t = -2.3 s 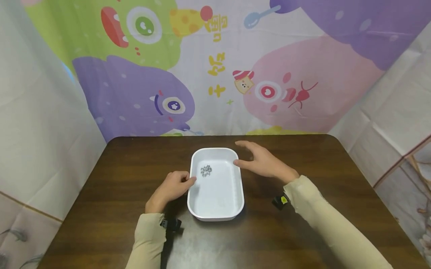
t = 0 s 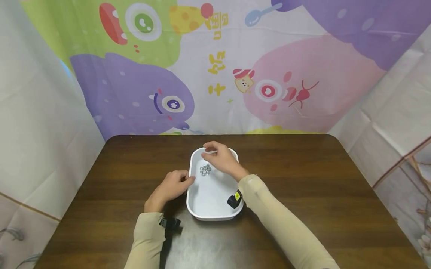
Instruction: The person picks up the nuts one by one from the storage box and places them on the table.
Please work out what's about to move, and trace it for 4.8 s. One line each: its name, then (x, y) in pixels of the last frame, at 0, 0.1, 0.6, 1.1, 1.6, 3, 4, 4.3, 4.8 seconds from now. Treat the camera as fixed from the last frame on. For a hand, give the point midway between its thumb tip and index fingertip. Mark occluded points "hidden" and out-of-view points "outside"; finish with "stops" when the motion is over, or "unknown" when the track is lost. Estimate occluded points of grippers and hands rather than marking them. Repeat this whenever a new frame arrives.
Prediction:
right hand: (202, 149) (201, 150) (203, 155) (204, 158) (206, 161) (206, 166) (208, 168) stops

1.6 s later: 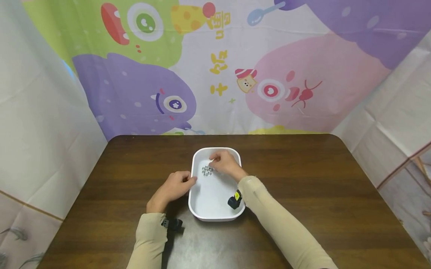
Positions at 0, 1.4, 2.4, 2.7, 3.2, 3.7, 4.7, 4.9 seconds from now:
small silver hex nut: hidden hidden hidden hidden (210, 167) (210, 168) (214, 160) (214, 158)

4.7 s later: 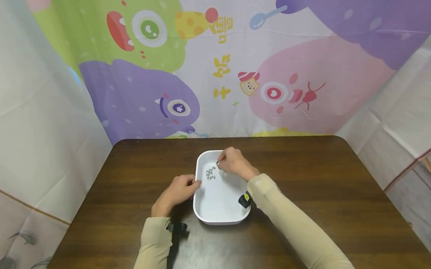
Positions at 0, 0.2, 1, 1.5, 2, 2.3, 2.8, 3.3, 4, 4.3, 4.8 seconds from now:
small silver hex nut: (218, 163) (218, 161) (227, 155) (239, 153) (256, 155) (263, 158) (272, 164) (273, 169) (273, 172) stops
right hand: (217, 162) (217, 160) (225, 155) (236, 153) (252, 156) (259, 159) (268, 164) (268, 169) stops

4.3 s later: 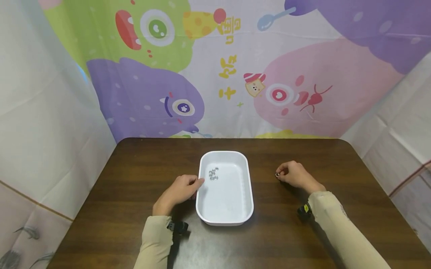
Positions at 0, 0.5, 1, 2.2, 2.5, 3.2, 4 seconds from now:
right hand: (273, 174) (274, 171) (262, 156) (237, 149) (231, 150) (220, 153) (215, 158)

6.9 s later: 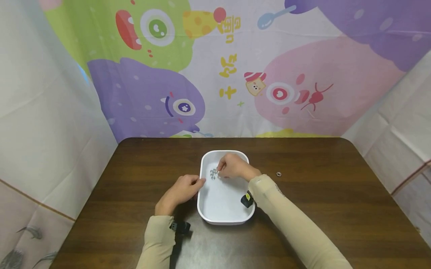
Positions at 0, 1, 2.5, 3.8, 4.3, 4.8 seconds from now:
small silver hex nut: (218, 172) (224, 166) (244, 158) (257, 160) (260, 163) (262, 164)
right hand: (218, 171) (222, 166) (241, 158) (256, 160) (258, 162) (260, 165)

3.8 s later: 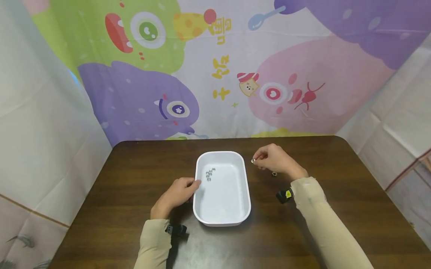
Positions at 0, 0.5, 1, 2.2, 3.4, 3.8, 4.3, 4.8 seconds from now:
small silver hex nut: (253, 161) (255, 163) (257, 164) (266, 164) (279, 172) stops
right hand: (251, 161) (253, 163) (255, 165) (262, 165) (275, 171) stops

